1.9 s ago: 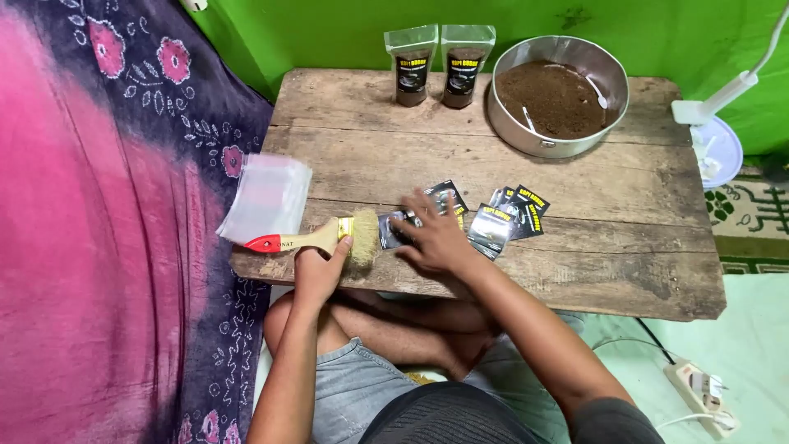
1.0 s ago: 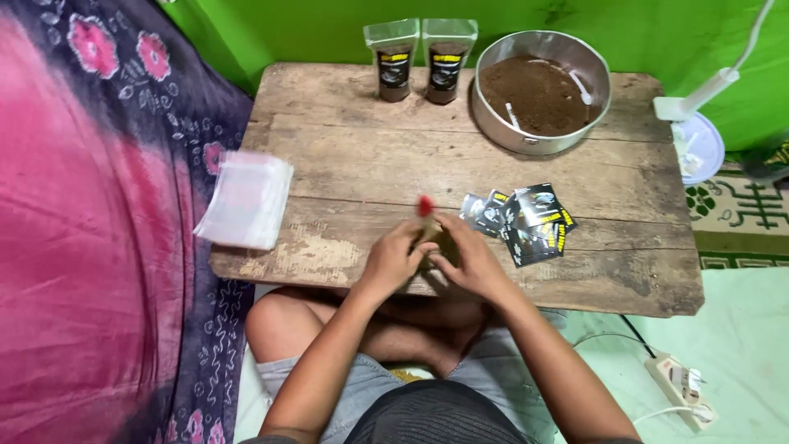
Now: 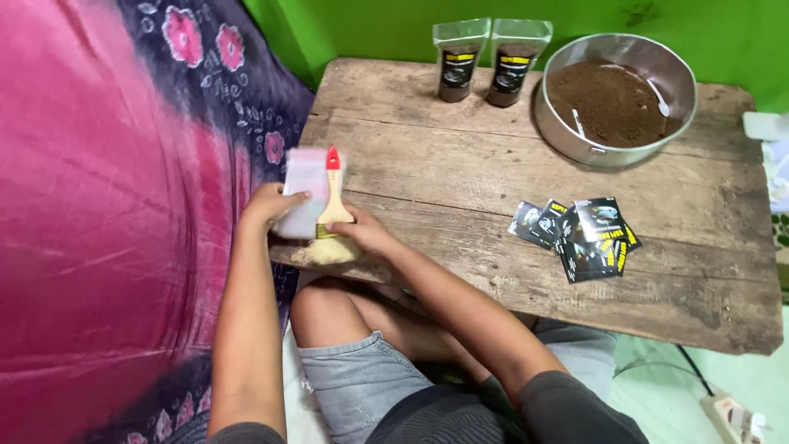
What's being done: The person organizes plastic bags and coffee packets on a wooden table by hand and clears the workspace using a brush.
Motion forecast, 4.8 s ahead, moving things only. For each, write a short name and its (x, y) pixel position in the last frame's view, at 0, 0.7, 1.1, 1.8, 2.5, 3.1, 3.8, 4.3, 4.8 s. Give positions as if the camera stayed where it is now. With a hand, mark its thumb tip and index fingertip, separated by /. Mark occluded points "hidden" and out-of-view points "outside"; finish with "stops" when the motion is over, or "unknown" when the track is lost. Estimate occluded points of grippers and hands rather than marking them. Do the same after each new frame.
paintbrush with red-tipped wooden handle: (334, 212) (545, 234) (728, 281) (506, 208) (298, 116) (365, 50) (440, 112) (358, 145) (337, 157)
stack of clear plastic bags: (304, 192) (461, 202) (602, 231) (588, 230) stops
coffee pouch with black label: (457, 63) (457, 63) (457, 63) (457, 63) (457, 63) (457, 63) (457, 63) (457, 63) (472, 55)
left hand: (305, 197)/(291, 197) (473, 202)/(438, 182) (596, 228)/(570, 193) (525, 231)/(493, 202) (314, 128)/(298, 118) (367, 65)/(357, 56) (451, 130)/(445, 116) (372, 157)/(357, 154) (354, 170)/(338, 171)
right hand: (327, 225)/(329, 209) (524, 249)/(531, 237) (704, 285)/(714, 274) (671, 265)/(680, 246) (630, 271)/(632, 258) (624, 268)/(627, 255) (627, 263)/(631, 251) (563, 101)/(568, 70) (492, 26)/(501, 41)

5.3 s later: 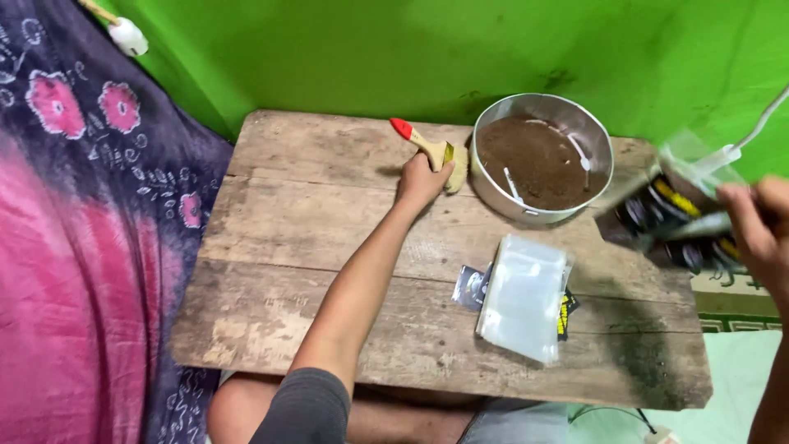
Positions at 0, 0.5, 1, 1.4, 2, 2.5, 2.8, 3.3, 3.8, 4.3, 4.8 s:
paintbrush with red-tipped wooden handle: (434, 152) (262, 111) (442, 177) (301, 165) (457, 247) (125, 283) (306, 289) (283, 274) (268, 306) (115, 331) (351, 359)
coffee pouch with black label: (657, 200) (650, 246) (650, 253) (650, 257) (650, 264) (648, 251) (654, 255) (658, 250) (664, 249) (651, 246) (650, 248)
coffee pouch with black label: (697, 250) (667, 295) (666, 297) (664, 301) (659, 305) (661, 293) (667, 296) (676, 291) (681, 290) (673, 287) (672, 288)
left hand: (448, 166)/(439, 163) (265, 125)/(257, 125) (452, 196)/(450, 195) (298, 171)/(298, 191) (469, 270)/(456, 264) (144, 293)/(125, 305) (322, 309)/(313, 311) (292, 294)/(281, 290) (291, 337)/(277, 326) (140, 343)/(118, 350) (363, 390)/(343, 385)
right hand: (722, 188)/(736, 220) (691, 241)/(697, 257) (692, 251)/(702, 280) (698, 265)/(707, 289) (699, 278)/(708, 303) (693, 266)/(701, 292) (698, 264)/(705, 296) (702, 257)/(712, 287) (701, 256)/(689, 256) (691, 254)/(680, 253) unknown

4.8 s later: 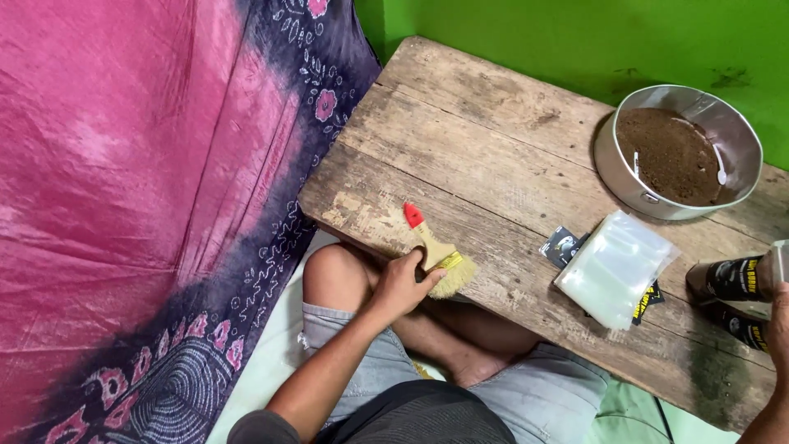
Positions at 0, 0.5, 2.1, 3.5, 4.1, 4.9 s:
paintbrush with red-tipped wooden handle: (436, 252) (239, 163) (461, 232) stops
coffee pouch with black label: (744, 279) (740, 280) (785, 219) (511, 40) (504, 40) (519, 42)
coffee pouch with black label: (748, 328) (745, 328) (779, 283) (548, 40) (560, 42) (568, 56)
left hand: (443, 275)/(424, 268) (255, 177)/(241, 183) (452, 242)/(457, 216) (501, 62)/(494, 32) (490, 66)/(487, 35) (591, 251)/(589, 234)

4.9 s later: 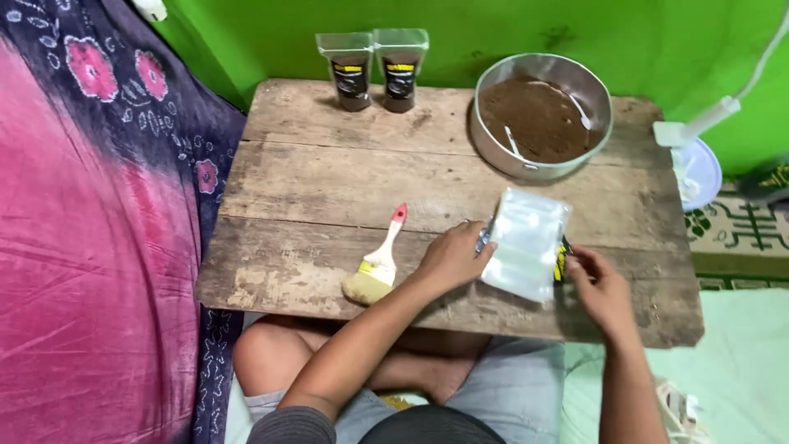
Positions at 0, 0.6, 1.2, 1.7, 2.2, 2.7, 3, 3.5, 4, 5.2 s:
paintbrush with red-tipped wooden handle: (380, 259) (380, 259) (484, 320) (624, 286) (636, 293) stops
stack of clear plastic bags: (526, 244) (535, 251) (535, 251) (535, 251) (532, 245) (542, 244) (554, 252) (554, 249) (474, 313) (445, 348)
left hand: (488, 247)/(484, 229) (458, 259)/(443, 229) (493, 359)/(492, 316) (501, 253)/(485, 240) (510, 246)/(489, 244) (525, 256)/(508, 234) (529, 258)/(509, 235) (527, 256)/(511, 235) (434, 304)/(429, 301) (399, 318)/(393, 317)
right hand: (571, 266)/(572, 251) (574, 285)/(573, 267) (500, 323)/(497, 299) (629, 283)/(640, 270) (545, 272)/(554, 255) (542, 277)/(557, 254) (560, 268)/(564, 247) (561, 260)/(562, 249) (488, 322)/(473, 302) (468, 364)/(463, 329)

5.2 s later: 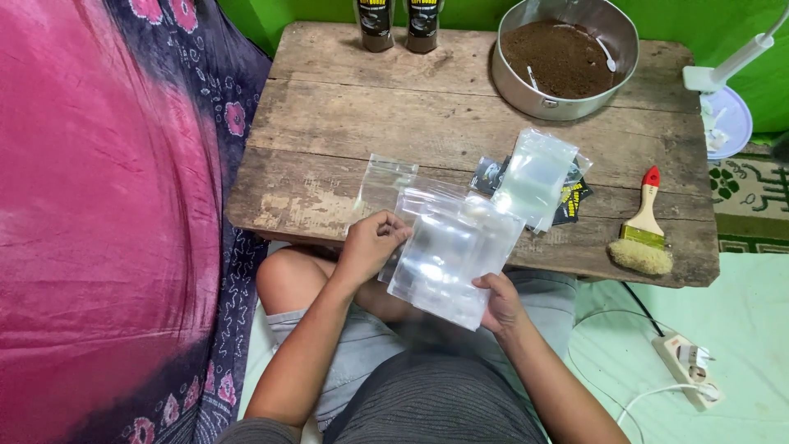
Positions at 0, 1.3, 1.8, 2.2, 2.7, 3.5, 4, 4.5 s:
stack of clear plastic bags: (452, 259) (462, 265) (464, 262) (470, 262) (470, 267) (468, 268) (466, 264) (463, 262)
thin bunch of clear plastic bags: (382, 191) (382, 191) (382, 191) (382, 191) (391, 205) (395, 199) (397, 205) (388, 195)
left hand: (410, 233)/(404, 233) (404, 223)/(403, 215) (435, 248)/(420, 228) (403, 223)/(401, 222) (372, 194)/(353, 164) (404, 207)/(383, 191) (391, 209)/(392, 203) (425, 245)/(420, 239)

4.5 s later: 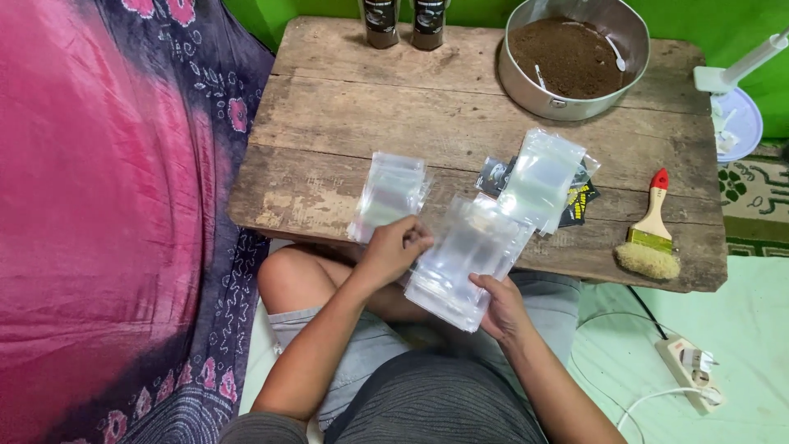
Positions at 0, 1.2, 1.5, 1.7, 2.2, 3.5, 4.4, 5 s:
stack of clear plastic bags: (469, 263) (485, 251) (476, 266) (475, 268) (483, 270) (464, 261) (492, 264) (469, 269)
left hand: (431, 245)/(426, 239) (440, 249)/(426, 249) (403, 233)/(392, 195) (418, 253)/(418, 238) (383, 198)/(359, 167) (420, 242)/(395, 203) (372, 185)/(366, 187) (451, 256)/(448, 188)
right hand: (473, 279)/(475, 260) (475, 264)/(483, 249) (482, 279)/(487, 262) (481, 280)/(482, 262) (489, 280)/(492, 261) (464, 275)/(470, 261) (499, 274)/(499, 261) (468, 281)/(472, 266)

